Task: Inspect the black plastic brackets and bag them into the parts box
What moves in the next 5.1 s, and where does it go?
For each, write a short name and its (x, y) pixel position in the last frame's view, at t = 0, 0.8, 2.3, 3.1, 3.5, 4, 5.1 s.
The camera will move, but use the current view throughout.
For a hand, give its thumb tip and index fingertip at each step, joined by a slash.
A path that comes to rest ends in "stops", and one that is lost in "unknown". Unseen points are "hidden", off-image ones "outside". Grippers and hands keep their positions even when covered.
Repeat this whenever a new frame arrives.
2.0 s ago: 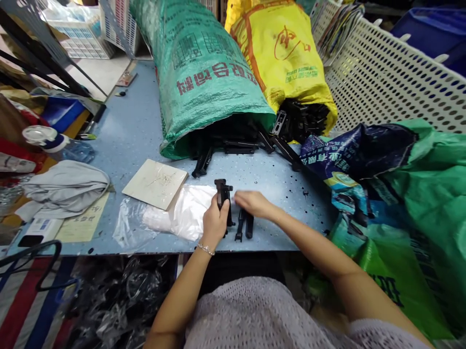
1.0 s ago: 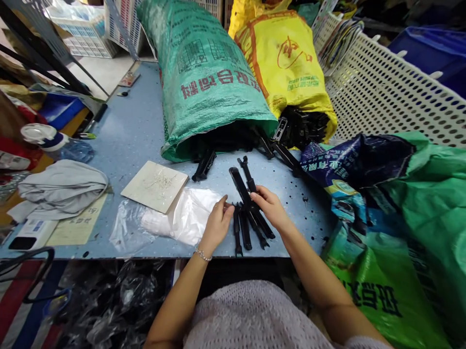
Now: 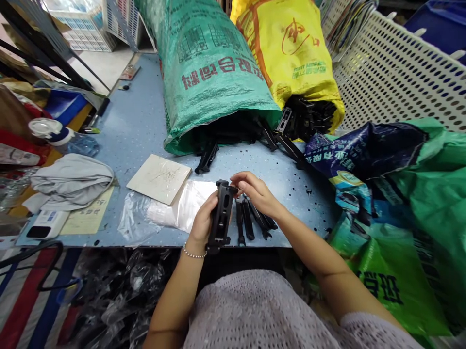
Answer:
black plastic bracket: (244, 220) (244, 212) (244, 229) (241, 226) (239, 226) (232, 216) (224, 211)
black plastic bracket: (221, 216) (223, 213) (226, 204) stops
left hand: (217, 196)/(227, 189) (228, 207)/(220, 194) (237, 227)/(241, 206) (231, 230)/(231, 205) (230, 230)/(234, 214) (228, 226)/(222, 204) (228, 218)/(220, 199)
right hand: (237, 185)/(231, 182) (237, 224)/(241, 232) (257, 219)/(263, 240) (251, 227)/(249, 224) (249, 222)/(249, 231) (247, 216)/(240, 215) (230, 211)/(235, 210)

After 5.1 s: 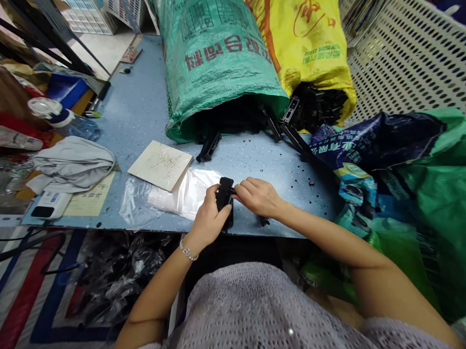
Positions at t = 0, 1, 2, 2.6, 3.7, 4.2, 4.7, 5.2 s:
black plastic bracket: (262, 219) (269, 203) (270, 198) (270, 198) (270, 198) (279, 189) (292, 200) (292, 200)
black plastic bracket: (225, 196) (253, 198) (253, 198) (253, 198) (253, 198) (263, 198) (276, 196) (276, 196)
black plastic bracket: (228, 221) (242, 199) (255, 202) stops
black plastic bracket: (208, 146) (208, 146) (225, 181) (228, 204) (245, 207) stops
black plastic bracket: hidden hidden (238, 124) (238, 124) (214, 180) (229, 206) (245, 191) (215, 175)
left hand: (228, 205)/(221, 186) (239, 192)/(233, 177) (235, 195)/(215, 169) (229, 199)/(220, 185) (220, 179)/(219, 181) (225, 196)/(228, 201) (220, 197)/(222, 197) (200, 198)/(200, 196)
right hand: (231, 198)/(236, 198) (271, 195)/(271, 197) (232, 170)/(232, 172) (233, 145)/(230, 144) (222, 206)/(226, 204) (268, 199)/(265, 185) (257, 199)/(251, 189) (217, 185)/(215, 190)

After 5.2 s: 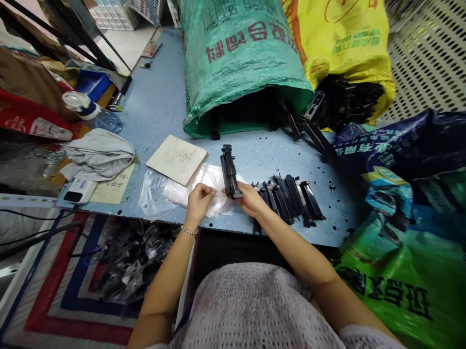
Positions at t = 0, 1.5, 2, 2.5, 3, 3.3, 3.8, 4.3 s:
black plastic bracket: (279, 201) (279, 201) (279, 201) (279, 201) (279, 201) (279, 201) (279, 201) (269, 204)
black plastic bracket: (261, 202) (256, 208) (252, 194) (231, 185) (226, 208) (221, 219) (184, 228) hidden
small clear plastic bag: hidden hidden (219, 187) (211, 189) (216, 192) (205, 194) (190, 218) hidden
right hand: (231, 182)/(229, 186) (262, 216)/(266, 204) (256, 202)/(253, 193) (233, 196)/(230, 191) (232, 207)/(228, 206) (228, 213)/(225, 216) (230, 236)/(226, 229) (279, 212)/(280, 204)

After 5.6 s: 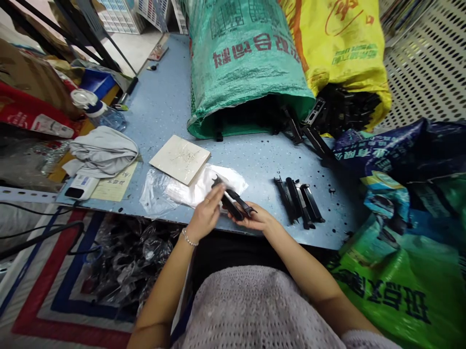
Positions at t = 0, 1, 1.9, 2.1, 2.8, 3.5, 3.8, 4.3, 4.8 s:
black plastic bracket: (289, 199) (289, 199) (289, 199) (289, 199) (246, 178) (234, 198) (216, 191) (149, 256) hidden
black plastic bracket: (233, 201) (212, 267) (117, 252) hidden hidden hidden hidden hidden hidden
small clear plastic bag: (216, 186) (208, 259) (121, 250) hidden hidden hidden hidden hidden hidden
small clear plastic bag: hidden hidden hidden hidden (219, 187) (215, 188) (214, 189) (158, 254) hidden
left hand: (218, 206)/(227, 187) (217, 274)/(219, 266) (126, 252)/(127, 251) (141, 240)/(142, 243) (223, 192)/(222, 193) (208, 197)/(213, 179) (223, 217)/(233, 198) (148, 262)/(149, 245) unknown
right hand: (234, 208)/(231, 211) (240, 253)/(229, 238) (230, 252)/(223, 247) (267, 218)/(255, 213) (250, 197)/(244, 192) (243, 208)/(243, 195) (229, 206)/(226, 192) (281, 209)/(274, 200) (312, 208)/(311, 207)

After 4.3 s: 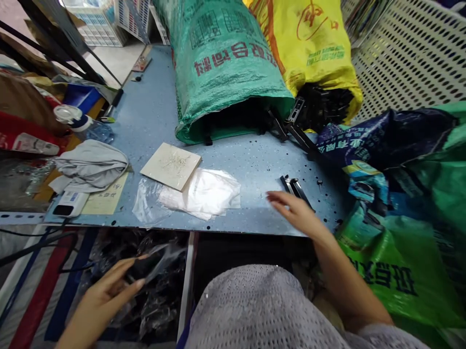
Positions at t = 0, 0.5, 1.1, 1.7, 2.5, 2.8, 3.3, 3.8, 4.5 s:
black plastic bracket: (297, 192) (298, 196) (247, 182) (250, 195) hidden hidden hidden hidden hidden
small clear plastic bag: hidden (214, 191) (217, 191) (219, 191) (149, 262) hidden hidden hidden hidden
right hand: (272, 204)/(265, 196) (302, 201)/(302, 200) (248, 191)/(243, 190) (249, 204)/(245, 204) (228, 215)/(224, 213) (242, 205)/(239, 203) (244, 106)/(245, 98) (241, 114)/(240, 104) (258, 179)/(255, 180)

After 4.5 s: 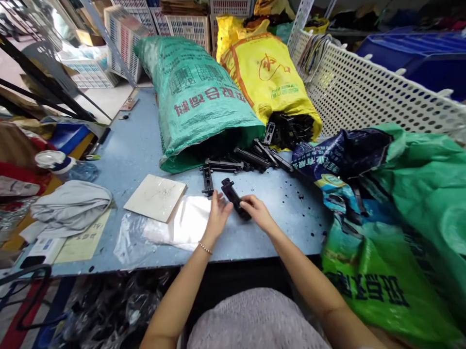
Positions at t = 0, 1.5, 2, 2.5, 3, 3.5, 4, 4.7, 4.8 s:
black plastic bracket: (235, 199) (234, 198) (257, 218) stops
black plastic bracket: (251, 158) (251, 158) (236, 189) (227, 205) (237, 215) (245, 225) stops
black plastic bracket: (224, 166) (224, 166) (224, 166) (224, 166) (222, 165) (227, 199) (224, 203) (237, 194) (230, 184)
left hand: (226, 199)/(220, 190) (243, 203)/(230, 184) (235, 188)/(237, 178) (231, 195)/(231, 194) (239, 207)/(234, 201) (229, 192)/(230, 188) (226, 190)/(226, 192) (210, 193)/(242, 194) (223, 180)/(240, 178)
right hand: (241, 202)/(239, 202) (256, 198)/(247, 202) (250, 181)/(244, 195) (236, 195)/(235, 206) (231, 170)/(228, 169) (243, 189)/(242, 199) (235, 214)/(240, 223) (246, 195)/(247, 205) (238, 202)/(240, 217)

